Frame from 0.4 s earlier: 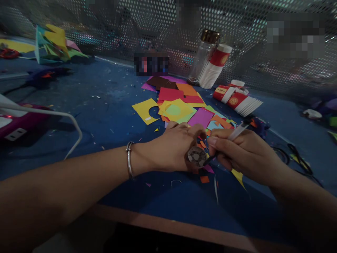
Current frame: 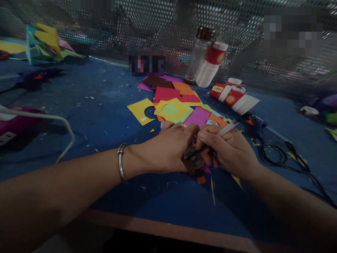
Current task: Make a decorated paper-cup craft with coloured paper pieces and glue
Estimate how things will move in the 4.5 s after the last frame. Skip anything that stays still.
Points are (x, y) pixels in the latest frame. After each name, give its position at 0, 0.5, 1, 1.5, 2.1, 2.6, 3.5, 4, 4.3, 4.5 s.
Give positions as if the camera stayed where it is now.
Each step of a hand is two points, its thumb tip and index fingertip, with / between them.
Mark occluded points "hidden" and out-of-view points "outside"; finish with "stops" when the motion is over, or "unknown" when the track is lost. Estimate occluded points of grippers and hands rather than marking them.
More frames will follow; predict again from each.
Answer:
pen with clear barrel and black ends: (213, 138) (230, 147) (233, 152) (223, 142) (227, 146) (233, 144) (264, 143) (247, 138) (253, 139) (251, 137)
round white paper disc with drawn pattern: (193, 159) (194, 158) (193, 157) (194, 158) (194, 158) (194, 157) (195, 154) (204, 137) (207, 138) (209, 137)
left hand: (198, 168)/(200, 148) (198, 170)/(204, 144) (198, 171)/(204, 136) (201, 169)/(201, 148) (204, 170)/(208, 147) (200, 170)/(206, 141) (200, 167)/(206, 124) (196, 148)/(225, 97) (200, 148)/(229, 107) (210, 155)/(212, 98)
right hand: (197, 134)/(200, 150) (207, 141)/(215, 158) (210, 146)/(226, 168) (202, 135)/(201, 154) (205, 139)/(202, 155) (208, 138)/(205, 154) (236, 128)/(225, 143) (218, 130)/(217, 129) (218, 137)/(221, 132) (220, 134)/(222, 130)

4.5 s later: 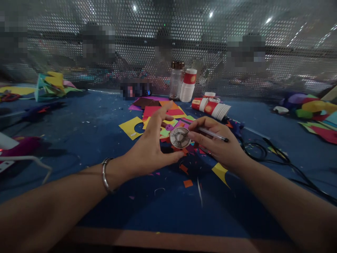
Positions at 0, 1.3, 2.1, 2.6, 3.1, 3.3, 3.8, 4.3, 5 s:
pen with clear barrel and black ends: (209, 132) (212, 136) (201, 141) (204, 142) (203, 142) (202, 143) (211, 139) (200, 142) (203, 138)
round white paper disc with drawn pattern: (180, 138) (175, 155) (174, 154) (174, 155) (174, 155) (174, 155) (172, 152) (175, 149) (178, 144)
left hand: (183, 152)/(175, 108) (176, 159)/(174, 141) (178, 165)/(176, 149) (177, 165)/(178, 149) (177, 165)/(177, 150) (176, 165)/(177, 150) (174, 161)/(173, 148) (175, 158)/(178, 140) (182, 152)/(176, 125)
right hand: (186, 133)/(190, 131) (193, 127)/(191, 147) (185, 134)/(185, 150) (187, 136)/(185, 151) (187, 136)/(184, 151) (185, 137)/(183, 152) (193, 132)/(192, 147) (184, 139)/(181, 140) (185, 138)/(185, 137)

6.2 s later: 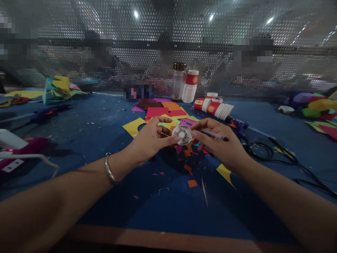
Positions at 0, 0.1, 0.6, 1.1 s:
left hand: (181, 138)/(172, 122) (182, 138)/(172, 122) (183, 135)/(175, 127) (177, 130)/(174, 134)

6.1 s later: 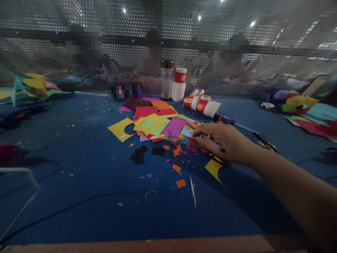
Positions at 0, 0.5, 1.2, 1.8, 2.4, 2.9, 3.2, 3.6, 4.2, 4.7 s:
pen with clear barrel and black ends: (207, 138) (207, 139) (209, 139) (201, 151) (198, 162) (197, 160) (201, 169) (204, 162) (204, 159) (206, 151)
right hand: (197, 140)/(192, 140) (197, 139)/(191, 140) (191, 137)/(185, 140) (181, 147)/(175, 155) (179, 161)/(171, 162) (180, 159)/(172, 160) (188, 173)/(174, 168) (189, 164)/(176, 163) (190, 159)/(176, 160) (192, 152)/(180, 153)

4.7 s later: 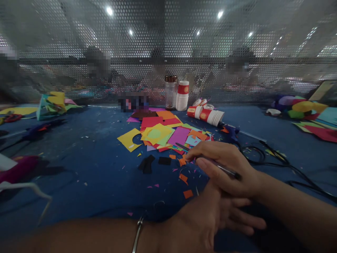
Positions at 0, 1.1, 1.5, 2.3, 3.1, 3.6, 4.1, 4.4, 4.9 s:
pen with clear barrel and black ends: (212, 162) (215, 137) (216, 140) (218, 144) (218, 144) (218, 144) hidden hidden hidden
red and white paper cup: (183, 89) (183, 89) (183, 89) (183, 89) (184, 76) (182, 115) (179, 130) (183, 133) (178, 129)
dark-handled scissors: hidden (221, 166) (221, 166) (221, 166) (221, 166) (221, 166) (222, 167) (213, 156) (215, 149)
left hand: (232, 171)/(258, 199) (209, 187)/(206, 190) (199, 161)/(200, 162) (209, 183)/(215, 165) (209, 180)/(217, 167) (184, 138)/(166, 117) (182, 135)/(170, 123) (186, 137)/(172, 124) (177, 131)/(167, 125)
right hand: (198, 163)/(186, 163) (202, 140)/(199, 133) (206, 152)/(201, 142) (190, 87)/(191, 83) (188, 70)/(189, 71) (194, 112)/(190, 113) (206, 157)/(212, 159) (212, 160)/(214, 162) (213, 142)/(218, 148)

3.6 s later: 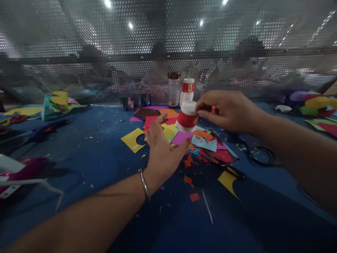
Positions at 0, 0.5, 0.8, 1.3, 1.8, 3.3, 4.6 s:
red and white paper cup: (188, 117) (184, 133) (189, 135) (184, 131) (190, 131) (194, 127) (201, 131)
dark-handled scissors: (225, 165) (229, 169) (219, 157) (221, 151) (219, 151) (212, 152) (211, 155)
left hand: (189, 140)/(171, 118) (188, 137)/(175, 125) (192, 140)/(177, 126) (183, 133)/(172, 126) (191, 138)/(180, 125) (195, 142)/(179, 129) (197, 143)/(186, 132)
right hand: (200, 113)/(196, 114) (213, 160)/(219, 162) (218, 162)/(220, 164) (220, 145)/(225, 151) (216, 143)/(217, 146) (204, 138)/(208, 155) (200, 140)/(205, 151)

